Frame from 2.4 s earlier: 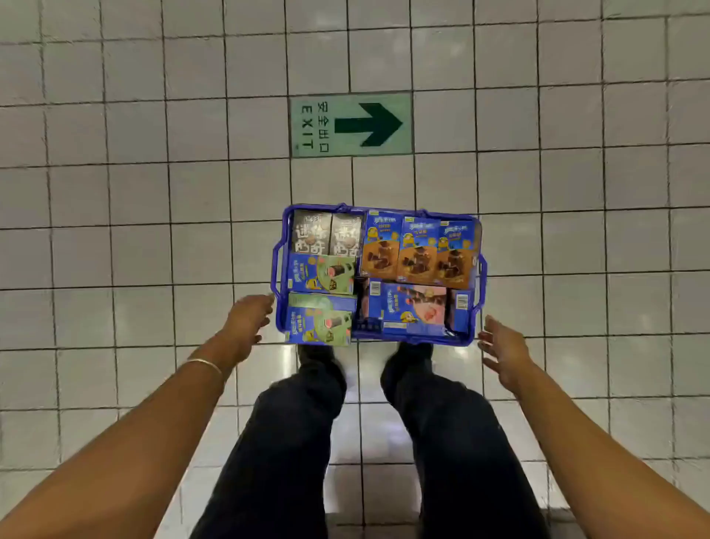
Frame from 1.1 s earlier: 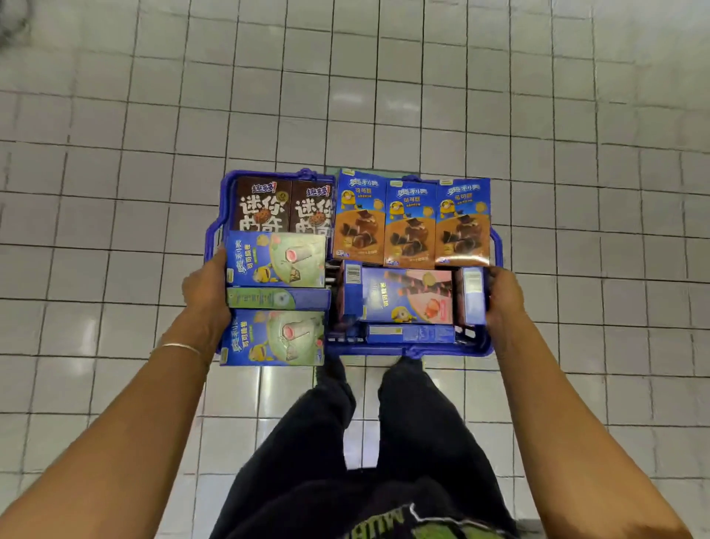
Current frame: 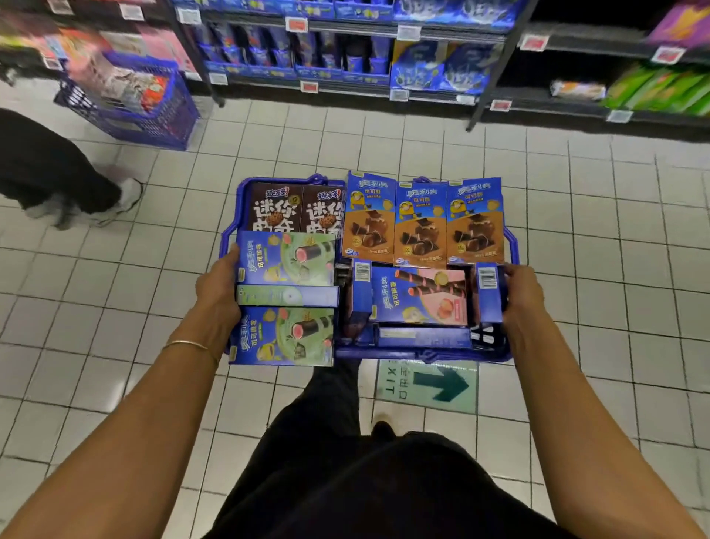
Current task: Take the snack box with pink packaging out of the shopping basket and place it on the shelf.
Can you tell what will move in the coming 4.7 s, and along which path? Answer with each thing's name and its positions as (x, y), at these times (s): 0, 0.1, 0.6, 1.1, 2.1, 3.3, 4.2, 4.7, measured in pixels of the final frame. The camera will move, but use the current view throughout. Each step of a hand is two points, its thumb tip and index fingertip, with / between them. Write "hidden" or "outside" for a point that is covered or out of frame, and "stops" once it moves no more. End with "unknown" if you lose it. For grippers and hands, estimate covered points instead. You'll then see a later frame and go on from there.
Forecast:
blue shopping basket of snacks: (369, 270) (364, 235) (367, 110) (370, 95) (371, 118) (368, 109) stops
pink strawberry Oreo roll box: (487, 293) (487, 293) (487, 293) (487, 293) (487, 293) (357, 93) (361, 95) (351, 84)
pink strawberry Oreo roll box: (419, 296) (419, 296) (419, 296) (419, 296) (419, 296) (419, 296) (381, 79) (366, 90)
left hand: (244, 244)/(251, 261) (246, 208)/(253, 226) (276, 85)/(279, 110) (311, 78)/(313, 95) (331, 84)/(319, 91) (355, 84)/(356, 89) (350, 79)/(360, 85) (356, 73)/(365, 82)
right hand: (496, 270)/(488, 271) (487, 233)/(480, 237) (471, 99)/(460, 123) (441, 93)/(431, 102) (429, 97)/(437, 112) (386, 104)/(389, 99) (375, 85)/(393, 78) (373, 92)/(372, 85)

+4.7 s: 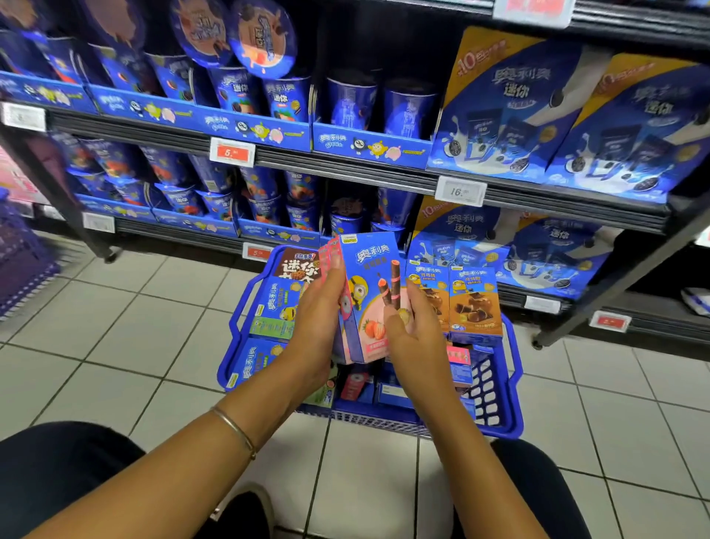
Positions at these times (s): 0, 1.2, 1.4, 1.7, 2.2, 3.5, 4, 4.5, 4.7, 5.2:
pink strawberry Oreo roll box: (368, 297) (329, 260) (336, 266) (345, 276) (325, 256) hidden hidden hidden hidden hidden
pink strawberry Oreo roll box: (356, 385) (410, 319) (454, 280) (412, 266) (375, 269) (356, 268) (363, 272) (343, 263) (333, 247) outside
pink strawberry Oreo roll box: (455, 358) (455, 358) (455, 358) (455, 358) (455, 358) (428, 341) (447, 271) (411, 237) (373, 231) hidden
left hand: (344, 255)/(367, 273) (318, 235)/(329, 244) (327, 245)/(335, 254) (339, 250)/(342, 262) (328, 234)/(348, 256) (352, 249)/(358, 263) (357, 245)/(363, 261) (326, 237)/(354, 254) (332, 228)/(343, 254) outside
right hand: (390, 305)/(385, 284) (431, 309)/(442, 310) (465, 299)/(505, 287) (412, 292)/(438, 278) (369, 298)/(394, 280) (428, 341)/(436, 332) (474, 272)/(454, 276) (462, 247)/(448, 243) (433, 211)/(415, 227) outside

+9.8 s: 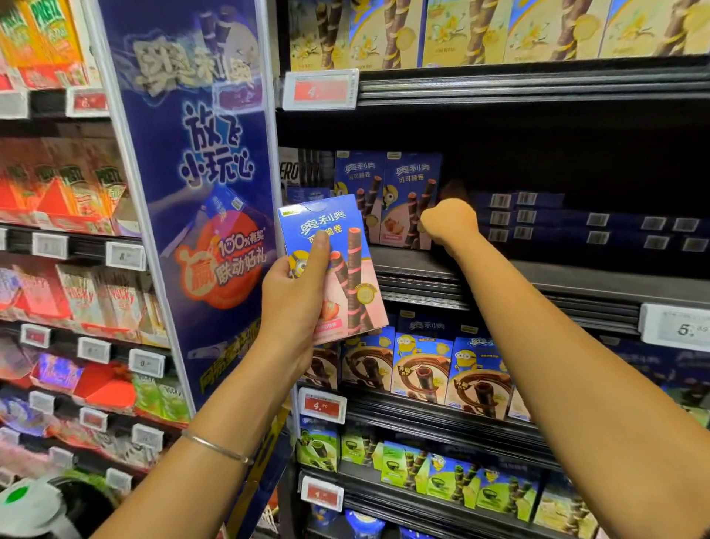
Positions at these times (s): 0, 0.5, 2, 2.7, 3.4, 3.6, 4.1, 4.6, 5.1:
pink strawberry Oreo roll box: hidden hidden (349, 246) (351, 252) (360, 255) (388, 242) (519, 202) (541, 211) (533, 207)
pink strawberry Oreo roll box: (333, 269) (342, 275) (493, 208) (467, 203) stops
left hand: (324, 237)/(335, 257) (334, 241)/(342, 262) (326, 220)/(331, 227) (329, 227)/(330, 230) (336, 230)/(335, 233) (364, 216)/(362, 220) (413, 176)/(386, 179) (390, 208)/(321, 190) (381, 214)/(316, 195)
right hand: (429, 211)/(435, 217) (430, 218)/(445, 195) (501, 223)/(520, 219) (483, 222)/(489, 229) (481, 199)/(508, 201) (431, 206)/(436, 202) (529, 215)/(550, 184) (568, 223)/(580, 215) (559, 224)/(568, 213)

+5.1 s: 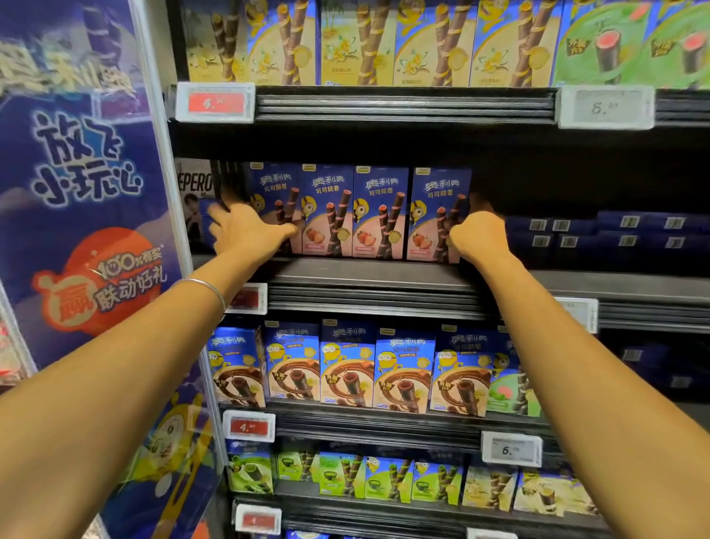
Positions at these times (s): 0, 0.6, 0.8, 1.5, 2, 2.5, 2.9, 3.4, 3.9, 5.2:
left hand: (299, 225)/(232, 207) (286, 221)/(243, 215) (291, 224)/(252, 222) (286, 216)/(248, 212) (329, 200)/(276, 186) (412, 365)/(379, 324) outside outside outside outside
right hand: (459, 229)/(467, 219) (449, 233)/(460, 208) (450, 234)/(459, 207) (446, 238)/(455, 219) (438, 220)/(466, 212) (538, 339)/(533, 321) outside outside outside outside

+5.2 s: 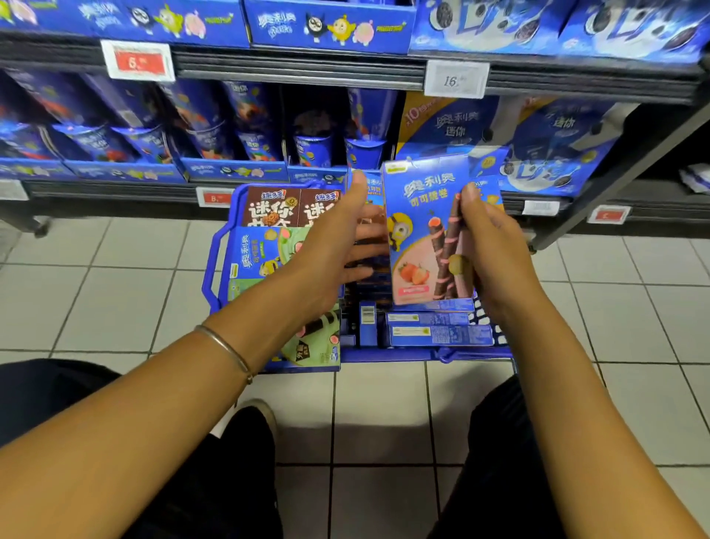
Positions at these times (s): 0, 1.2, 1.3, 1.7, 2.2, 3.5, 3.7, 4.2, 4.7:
pink strawberry Oreo roll box: (429, 229) (375, 220) (376, 222) (363, 225) (363, 242) hidden hidden hidden hidden
pink strawberry Oreo roll box: (438, 333) (431, 333) (430, 333) (462, 273) (430, 233) (364, 208) stops
blue-sided Oreo roll box: (427, 318) (427, 318) (427, 318) (427, 318) (427, 318) (427, 318) (427, 318) (407, 327) (399, 341)
left hand: (362, 175)/(389, 212) (354, 182)/(360, 207) (354, 182)/(352, 214) (343, 181)/(348, 202) (325, 185)/(381, 211) (346, 173)/(371, 192) stops
right hand: (463, 185)/(446, 226) (406, 350)/(413, 328) (407, 350)/(415, 328) (480, 234)/(456, 246) (442, 219)/(459, 234) (417, 334)/(427, 334) (419, 329)/(426, 336) (412, 335)/(418, 342) (418, 350)/(418, 328)

